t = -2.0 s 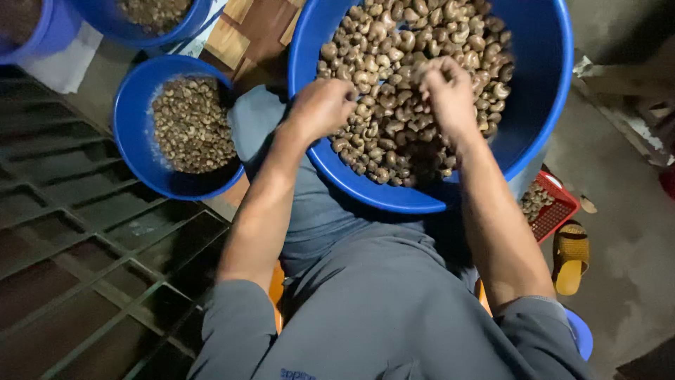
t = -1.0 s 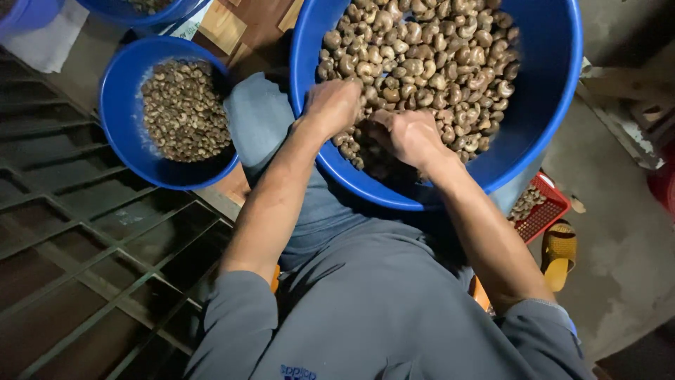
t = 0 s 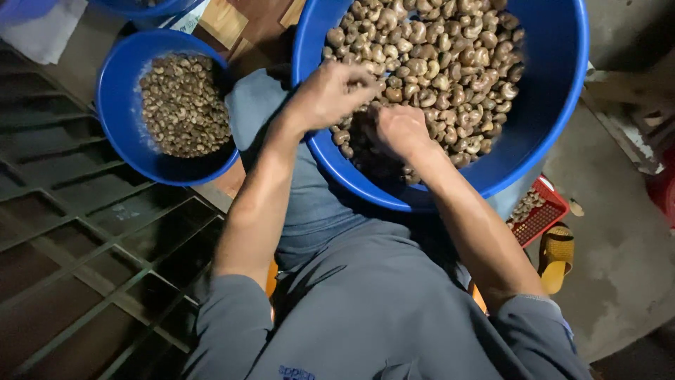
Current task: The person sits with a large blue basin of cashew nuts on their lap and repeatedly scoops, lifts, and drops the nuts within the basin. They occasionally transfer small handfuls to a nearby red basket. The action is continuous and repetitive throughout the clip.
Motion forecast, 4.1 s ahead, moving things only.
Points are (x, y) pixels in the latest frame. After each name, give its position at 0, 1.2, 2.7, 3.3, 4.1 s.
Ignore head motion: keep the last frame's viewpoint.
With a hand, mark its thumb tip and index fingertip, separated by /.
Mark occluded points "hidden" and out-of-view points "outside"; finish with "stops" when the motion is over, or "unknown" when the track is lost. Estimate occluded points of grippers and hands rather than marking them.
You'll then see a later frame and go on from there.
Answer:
left hand: (375, 90)/(382, 88) (368, 84)/(363, 94) (357, 100)/(357, 104) (358, 106)/(357, 111) (348, 105)/(349, 114)
right hand: (382, 119)/(386, 125) (361, 111)/(362, 93) (375, 109)/(383, 118) (387, 82)/(378, 86) (408, 79)/(395, 85)

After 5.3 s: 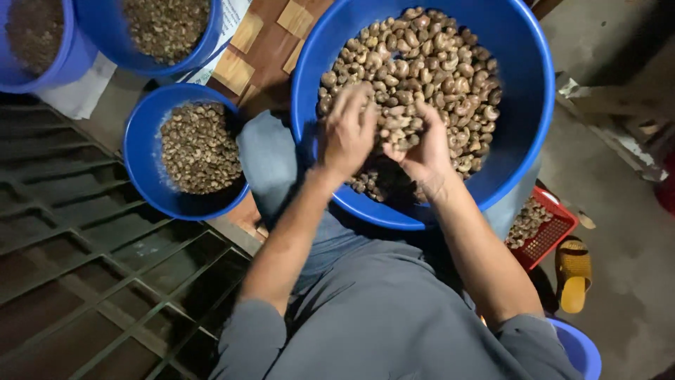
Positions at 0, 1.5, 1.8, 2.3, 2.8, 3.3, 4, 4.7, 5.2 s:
left hand: (373, 103)/(373, 88) (346, 102)/(348, 95) (351, 100)/(351, 76) (324, 56)/(334, 51) (337, 93)/(347, 77) (346, 74)/(352, 75) (344, 69)/(350, 64) (343, 59)/(347, 43) (344, 67)/(349, 54)
right hand: (415, 98)/(389, 111) (509, 226)/(520, 220) (584, 168)/(586, 162) (385, 92)/(382, 85) (375, 72)/(378, 73) (375, 63)/(371, 61) (394, 99)/(373, 59) (377, 68)/(364, 69) (380, 41)/(373, 28)

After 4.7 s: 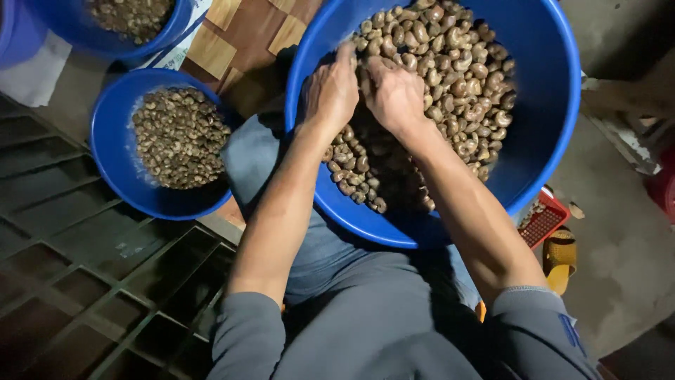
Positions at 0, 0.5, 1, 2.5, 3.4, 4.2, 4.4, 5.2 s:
left hand: (346, 67)/(350, 46) (344, 72)/(351, 56) (358, 45)/(363, 22) (365, 69)/(361, 66) (361, 50)/(365, 44) (369, 53)/(373, 59) (366, 53)/(370, 59) (398, 79)/(404, 90)
right hand: (383, 77)/(369, 77) (388, 46)/(380, 29) (378, 67)/(397, 76) (396, 62)/(383, 42) (401, 54)/(381, 16) (411, 5)/(419, 23) (403, 38)/(408, 2) (460, 41)/(470, 52)

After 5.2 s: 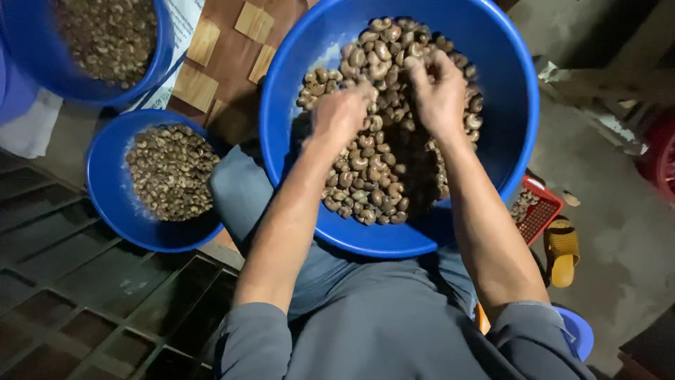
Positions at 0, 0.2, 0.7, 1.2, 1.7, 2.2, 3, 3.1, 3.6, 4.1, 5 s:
handful of cashew nuts: hidden hidden (406, 122) (418, 105) (429, 90) hidden hidden hidden hidden hidden hidden
left hand: (362, 99)/(370, 108) (335, 96)/(329, 80) (367, 95)/(373, 70) (361, 84)/(361, 54) (353, 71)/(358, 74) (368, 75)/(371, 66) (379, 54)/(380, 65) (380, 64)/(379, 53) (321, 74)/(328, 75) (321, 86)/(331, 90) (352, 93)/(358, 85)
right hand: (411, 60)/(423, 68) (406, 95)/(393, 62) (398, 94)/(388, 97) (404, 63)/(393, 42) (429, 67)/(423, 69) (441, 55)/(448, 64) (397, 99)/(395, 86) (402, 94)/(394, 87) (405, 77)/(406, 83) (361, 145)/(340, 122) (396, 95)/(402, 81)

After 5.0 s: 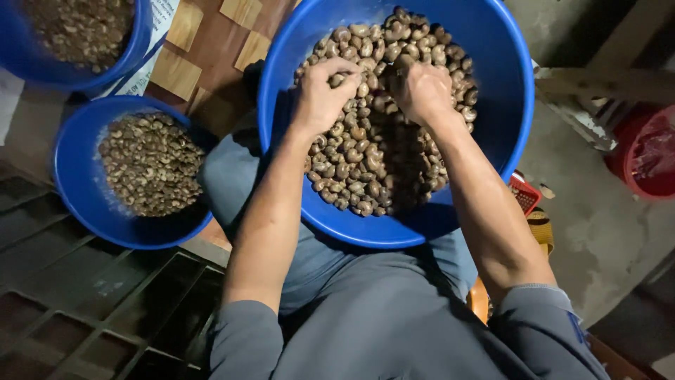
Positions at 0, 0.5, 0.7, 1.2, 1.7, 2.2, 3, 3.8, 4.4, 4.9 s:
handful of cashew nuts: hidden (457, 87) (452, 81) (443, 93) (433, 105) (446, 103) hidden hidden hidden hidden
left hand: (356, 78)/(361, 70) (370, 83)/(369, 64) (369, 73)/(368, 63) (349, 69)/(346, 58) (346, 97)/(339, 78) (350, 130)/(350, 110) (361, 106)/(361, 99) (349, 74)/(365, 77) (354, 71)/(354, 83) (356, 75)/(359, 79)
right hand: (396, 83)/(402, 69) (464, 66)/(446, 59) (470, 46)/(452, 64) (412, 99)/(405, 75) (431, 72)/(425, 79) (451, 66)/(444, 87) (377, 123)/(380, 111) (375, 128)/(375, 108) (409, 48)/(412, 30) (393, 42)/(404, 39)

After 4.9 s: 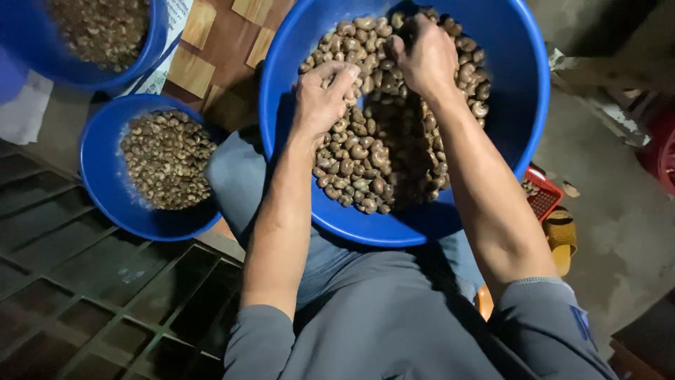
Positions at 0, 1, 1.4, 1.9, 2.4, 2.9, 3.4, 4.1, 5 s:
handful of cashew nuts: hidden hidden (434, 69) (461, 74) (411, 98) (381, 147) (389, 135) (550, 235) hidden
left hand: (355, 71)/(359, 75) (362, 77)/(369, 78) (360, 74)/(367, 78) (381, 33)/(379, 7) (396, 31)/(393, 22) (389, 142)/(394, 124) (337, 140)/(335, 123) (391, 265)/(392, 251) (406, 282)/(401, 266)
right hand: (395, 36)/(407, 33) (438, 25)/(445, 34) (434, 36)/(420, 41) (478, 27)/(460, 46) (423, 59)/(405, 76) (374, 103)/(363, 128) (397, 102)/(370, 116) (558, 224)/(556, 232) (564, 198)/(584, 192)

